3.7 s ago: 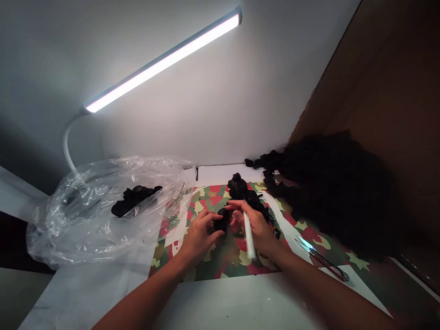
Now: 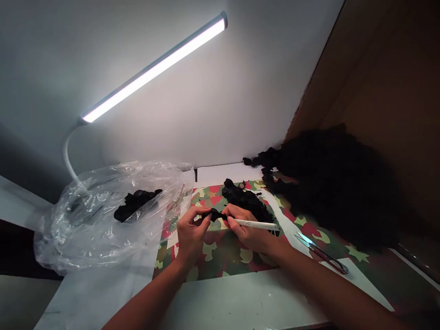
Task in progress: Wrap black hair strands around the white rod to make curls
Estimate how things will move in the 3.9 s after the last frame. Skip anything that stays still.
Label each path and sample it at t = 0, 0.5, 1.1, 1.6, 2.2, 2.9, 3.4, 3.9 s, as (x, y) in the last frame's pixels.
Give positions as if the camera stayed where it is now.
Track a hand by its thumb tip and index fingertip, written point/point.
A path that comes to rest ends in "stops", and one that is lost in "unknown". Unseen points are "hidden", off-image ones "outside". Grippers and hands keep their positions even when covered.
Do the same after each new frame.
white rod tool: (254, 225) (264, 213) (253, 220) (258, 203) (257, 236) (253, 236) (253, 226) (267, 222)
small black hair curl: (214, 215) (220, 213) (219, 210) (216, 215) (215, 213) (216, 215) (226, 218) (223, 217)
left hand: (210, 213)/(211, 211) (220, 217)/(211, 215) (220, 216)/(210, 216) (213, 211)/(214, 208) (213, 213)/(215, 213) (215, 212)/(213, 213) (223, 221)/(219, 218) (215, 213)/(213, 210)
right hand: (228, 215)/(228, 224) (235, 205)/(235, 214) (227, 215)/(228, 223) (248, 196)/(248, 204) (228, 223)/(231, 230) (226, 224)/(229, 231) (236, 207)/(231, 210) (237, 210)/(233, 214)

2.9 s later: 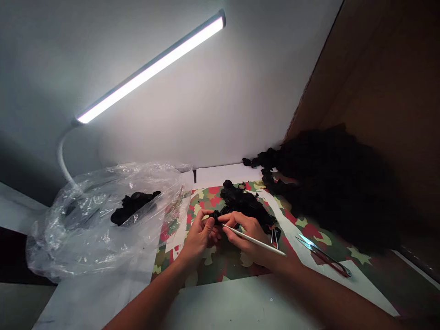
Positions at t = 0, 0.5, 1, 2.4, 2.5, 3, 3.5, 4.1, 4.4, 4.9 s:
white rod tool: (254, 240) (254, 229) (268, 225) (224, 237) (229, 237) (230, 231) (228, 233) (224, 228) (217, 245) (225, 256)
small black hair curl: (215, 218) (226, 221) (223, 220) (219, 226) (218, 228) (223, 222) (221, 225) (218, 220) (217, 225) (216, 229)
left hand: (214, 215)/(213, 216) (223, 225)/(219, 221) (215, 216)/(213, 213) (222, 228)/(209, 227) (224, 227)/(211, 224) (226, 225)/(223, 220) (217, 236)/(223, 236) (216, 222)/(214, 216) (216, 224)/(219, 227) (213, 238)/(218, 239)
right hand: (226, 228)/(229, 235) (236, 209)/(231, 212) (237, 213)/(233, 217) (222, 217)/(224, 227) (224, 216)/(223, 223) (224, 219)/(230, 223) (228, 227)/(236, 235) (226, 222)/(222, 218) (225, 226)/(226, 233) (223, 229)/(228, 236)

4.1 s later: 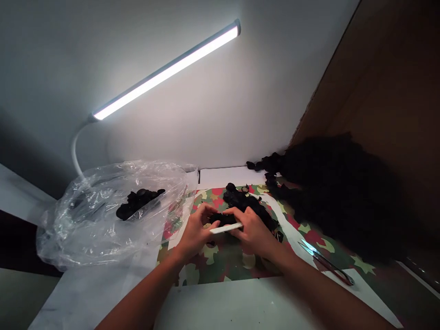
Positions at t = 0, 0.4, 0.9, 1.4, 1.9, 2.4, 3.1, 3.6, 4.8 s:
white rod tool: (227, 228) (219, 245) (227, 256) (229, 246) (240, 270) stops
small black hair curl: (221, 220) (221, 226) (219, 229) (218, 232) (222, 230) (226, 219) (224, 219) (217, 221) (208, 241)
left hand: (220, 222)/(217, 216) (219, 224)/(222, 227) (215, 238)/(221, 239) (221, 235)/(218, 230) (221, 230)/(217, 227) (233, 225)/(226, 218) (235, 228)/(225, 206) (227, 223)/(221, 201) (220, 214)/(233, 208)
right hand: (229, 223)/(225, 219) (228, 227)/(229, 234) (226, 230)/(230, 237) (222, 231)/(225, 230) (241, 254)/(247, 253) (231, 215)/(236, 228) (251, 198)/(252, 201) (232, 212)/(227, 214) (246, 187)/(243, 186)

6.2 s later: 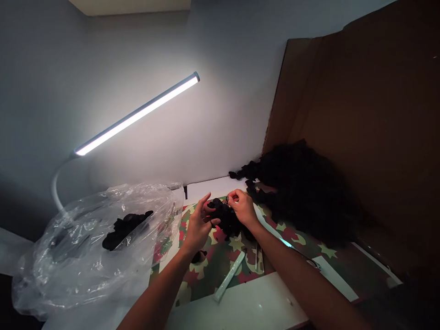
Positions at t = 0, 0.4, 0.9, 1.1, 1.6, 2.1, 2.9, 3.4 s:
black hair piece with thin tail: (215, 208) (202, 214) (214, 213) (214, 216) (213, 216) (211, 214) (210, 217) (212, 221)
left hand: (219, 220)/(210, 196) (207, 219)/(204, 205) (220, 219)/(214, 202) (219, 220)/(211, 199) (219, 222)/(214, 212) (217, 219)/(216, 217) (207, 216)/(207, 207) (217, 225)/(213, 226)
right hand: (226, 198)/(229, 202) (234, 191)/(231, 193) (221, 208)/(223, 210) (233, 193)/(238, 197) (214, 216)/(214, 214) (213, 200)/(214, 196) (217, 210)/(214, 212) (218, 215)/(219, 221)

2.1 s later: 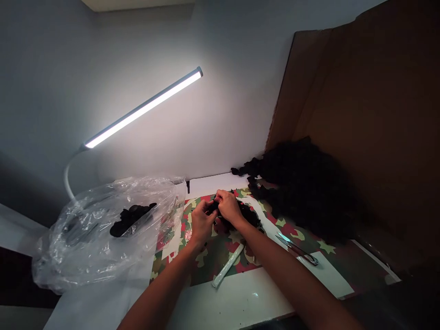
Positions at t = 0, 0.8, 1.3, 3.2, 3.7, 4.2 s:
black hair piece with thin tail: (212, 207) (211, 209) (213, 213) (213, 218) (215, 214) (212, 221)
left hand: (218, 211)/(217, 210) (208, 208)/(208, 200) (217, 217)/(214, 218) (215, 221)/(218, 216) (218, 219)/(216, 210) (215, 225)/(215, 220)
right hand: (214, 194)/(215, 190) (218, 203)/(215, 204) (219, 208)/(220, 214) (219, 210)/(220, 215) (221, 204)/(220, 208) (220, 219)/(217, 218)

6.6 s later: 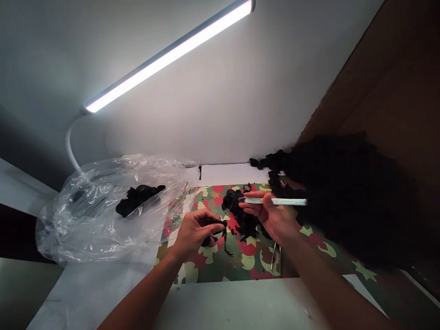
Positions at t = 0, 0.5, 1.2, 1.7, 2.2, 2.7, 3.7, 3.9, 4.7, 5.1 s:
white rod tool: (273, 201) (270, 234) (264, 238) (267, 233) (266, 232) (264, 241) (264, 225) (264, 231) (262, 229) (260, 244)
left hand: (225, 225)/(218, 224) (225, 230)/(219, 230) (226, 227)/(220, 229) (226, 230)/(221, 230) (226, 229)/(219, 229) (226, 228)/(220, 229) (231, 234)/(223, 234) (230, 232)/(224, 232) (232, 237)/(222, 236) (227, 235)/(220, 234)
right hand: (259, 196)/(247, 200) (234, 230)/(237, 236) (232, 227)/(239, 239) (233, 227)/(236, 234) (233, 229)/(239, 237) (234, 224)/(237, 237) (236, 216)/(237, 226) (231, 225)/(235, 235) (237, 215)/(238, 224) (227, 231)/(232, 243)

